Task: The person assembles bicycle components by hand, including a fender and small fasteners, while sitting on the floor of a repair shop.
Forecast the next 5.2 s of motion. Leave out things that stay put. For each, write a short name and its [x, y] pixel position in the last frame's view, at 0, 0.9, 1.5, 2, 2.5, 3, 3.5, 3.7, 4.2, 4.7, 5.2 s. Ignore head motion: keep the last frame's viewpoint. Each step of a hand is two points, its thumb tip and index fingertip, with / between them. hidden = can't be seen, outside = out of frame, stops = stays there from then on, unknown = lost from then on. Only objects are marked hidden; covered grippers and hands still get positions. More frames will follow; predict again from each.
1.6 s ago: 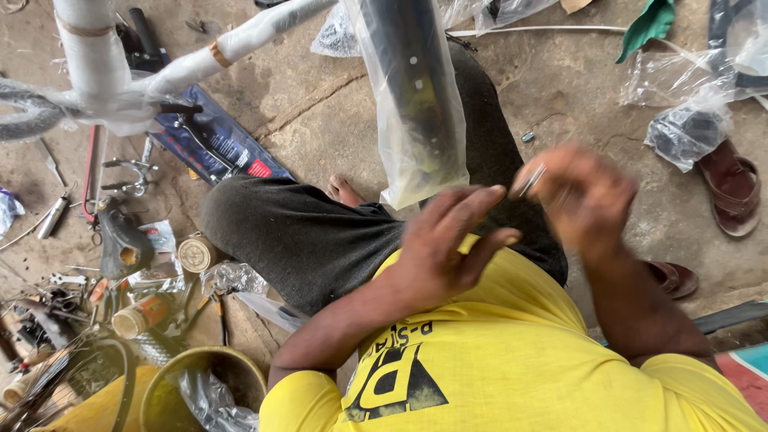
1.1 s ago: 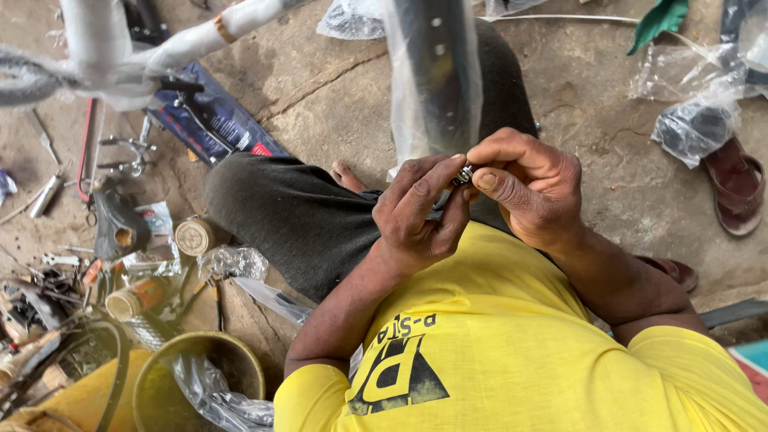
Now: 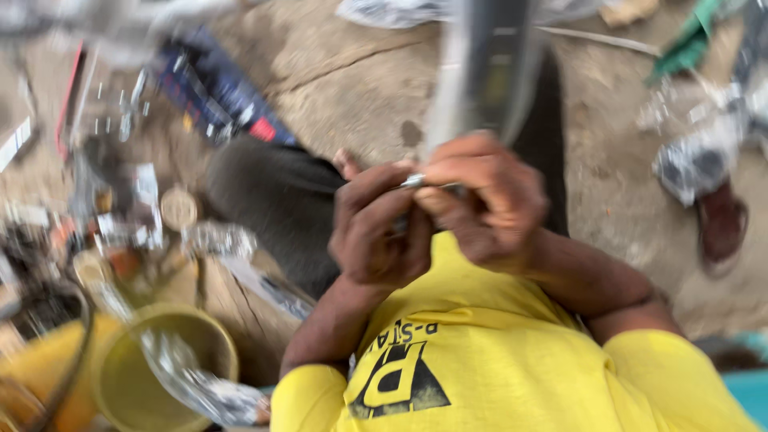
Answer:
small metal bolt: [415, 181] [356, 160] [318, 154] [329, 166] [337, 171] [335, 165] [324, 163] [323, 164] [313, 154] [317, 165] [324, 173]
left hand: [416, 189]/[407, 192] [360, 172]/[347, 164] [318, 162]/[305, 148] [336, 172]/[329, 162] [341, 174]/[334, 170] [339, 167]/[333, 161] [310, 158]/[321, 162] [308, 156]/[322, 166] [304, 151]/[320, 152] [320, 176]/[309, 155] [331, 181]/[323, 175]
right hand: [429, 191]/[439, 171] [366, 154]/[357, 138] [331, 148]/[322, 145] [333, 157]/[317, 145] [325, 150]/[308, 137] [326, 149]/[315, 142] [326, 173]/[318, 156] [329, 161]/[320, 158] [321, 162]/[309, 135] [328, 170]/[319, 146] [332, 157]/[317, 144]

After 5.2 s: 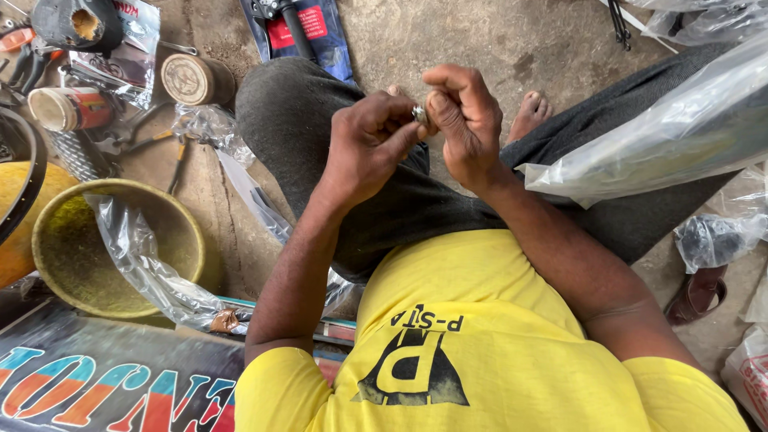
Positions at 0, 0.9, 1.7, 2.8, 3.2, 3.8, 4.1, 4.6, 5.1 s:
small metal bolt: [419, 114] hidden [398, 93] [391, 93] [387, 96] stops
left hand: [424, 126]/[417, 116] [420, 108]/[417, 114] [399, 100]/[391, 84] [389, 99]/[395, 94] [386, 103]/[390, 100] [386, 102]/[392, 101] [386, 101]/[390, 103] stops
right hand: [436, 98]/[429, 75] [405, 120]/[405, 94] [415, 89]/[400, 86] [405, 98]/[397, 102] [403, 104]/[403, 102] [405, 104]/[404, 112] [407, 104]/[407, 110] [407, 111]/[405, 116] [397, 110]/[393, 107]

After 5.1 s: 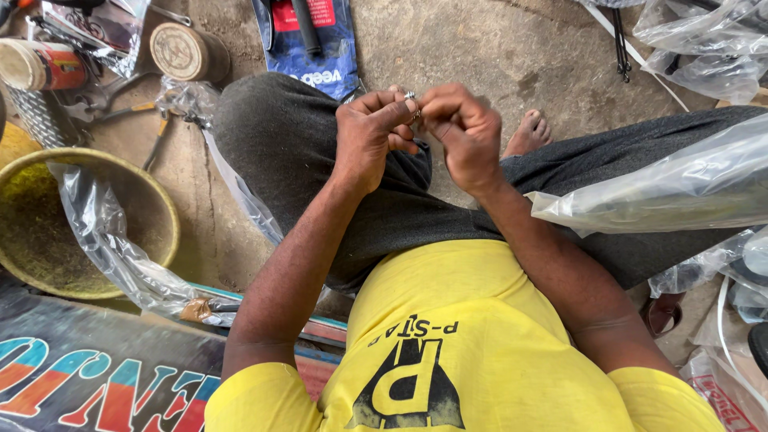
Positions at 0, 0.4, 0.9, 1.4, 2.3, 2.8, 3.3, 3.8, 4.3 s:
small metal bolt: [412, 102] [407, 99] [407, 97] [410, 107] [415, 116] [412, 124] [413, 120] hidden hidden
left hand: [411, 101]/[410, 109] [409, 101]/[407, 109] [407, 101]/[409, 106] [412, 111]/[417, 115] [409, 126]/[406, 122] [412, 128]/[409, 121] [415, 121]/[410, 119] [414, 122]/[411, 113] [427, 108]/[430, 99]
right hand: [424, 114]/[419, 110] [428, 116]/[424, 103] [429, 103]/[419, 106] [434, 99]/[424, 98] [421, 122]/[424, 122] [418, 116]/[416, 119] [427, 109]/[425, 108] [423, 114]/[423, 108] [440, 97]/[435, 106]

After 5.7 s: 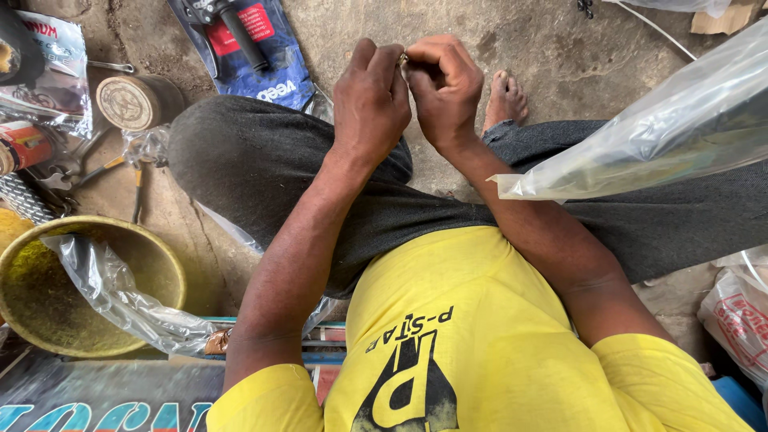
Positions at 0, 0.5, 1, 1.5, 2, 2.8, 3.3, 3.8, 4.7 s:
small metal bolt: [403, 58] [411, 49] [404, 49] [422, 51] [409, 156] [688, 221] [699, 243] [739, 241] [762, 237]
small metal nut: hidden hidden hidden [404, 35] [392, 122] [653, 107] hidden hidden hidden
plastic-wrapped black bicycle fender: [654, 130] [654, 130] [654, 130] [654, 130] [654, 130] [658, 141] [673, 157] [680, 159] [696, 171]
left hand: [395, 66]/[396, 51] [402, 63]/[402, 39] [402, 56]/[404, 36] [397, 42]/[397, 40] [382, 135]/[382, 130] [636, 109]/[639, 122] [684, 126]/[689, 140] [690, 145]/[727, 149] [711, 162]/[742, 165]
right hand: [416, 59]/[410, 53] [415, 53]/[409, 45] [423, 48]/[412, 29] [421, 60]/[420, 50] [408, 166]/[424, 144] [697, 224]/[710, 222] [719, 248]/[720, 238] [721, 240]/[731, 247] [753, 251]/outside

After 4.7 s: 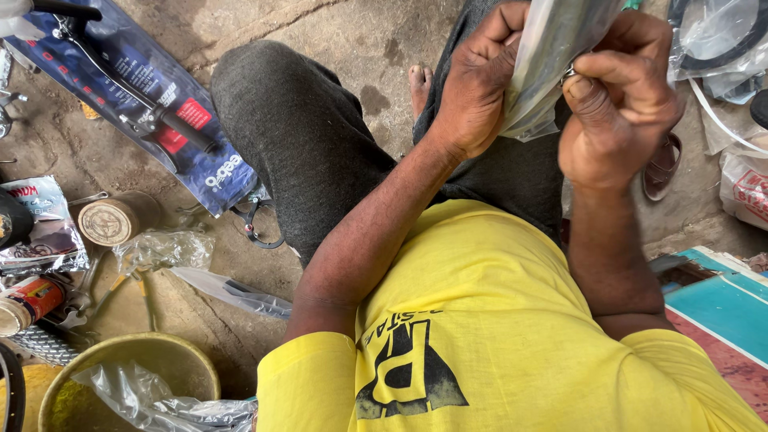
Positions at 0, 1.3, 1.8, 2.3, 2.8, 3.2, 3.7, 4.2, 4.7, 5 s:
plastic-wrapped black bicycle fender: [554, 58] [570, 37] outside outside outside outside outside outside outside [537, 99]
left hand: [517, 43]/[543, 31] [556, 82]/[582, 67] [561, 84]/[580, 72] [562, 69]/[578, 52] [521, 116]/[566, 85] [554, 106]/[573, 67] [563, 93]/[572, 60] [557, 94]/[562, 66] [543, 107]/[541, 78] [543, 67]/[543, 35]
right hand: [571, 86]/[584, 65] [598, 88]/[625, 49] [609, 93]/[642, 59] [607, 87]/[633, 62] [585, 83]/[616, 54] [607, 69]/[631, 60] [608, 59]/[617, 60] [601, 56]/[613, 64] [575, 68]/[594, 66] [402, 67]/[420, 47]

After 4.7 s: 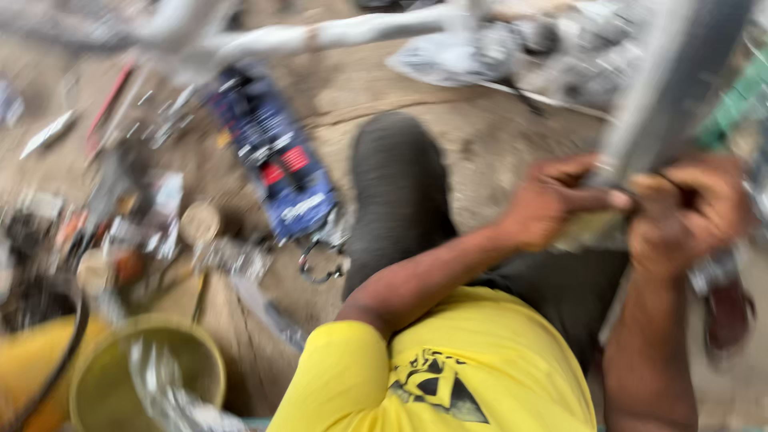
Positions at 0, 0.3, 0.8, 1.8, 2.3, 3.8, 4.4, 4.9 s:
plastic-wrapped black bicycle fender: [660, 96] [605, 214] [611, 186] [662, 120] [695, 92] [684, 116] [690, 120] [697, 113]
left hand: [616, 207]/[619, 184] [624, 180]/[629, 155] [626, 168]/[628, 146] [637, 185]/[640, 164] [634, 197]/[641, 176] [633, 202]/[640, 184] [637, 207]/[644, 187] [638, 211]/[646, 193]
right hand: [647, 179]/[667, 183] [504, 145]/[521, 136] [568, 142]/[576, 136] [678, 175]/[675, 166] [668, 195]/[676, 178] [679, 173]/[683, 173] [679, 177]/[687, 193] [687, 191]/[701, 185]

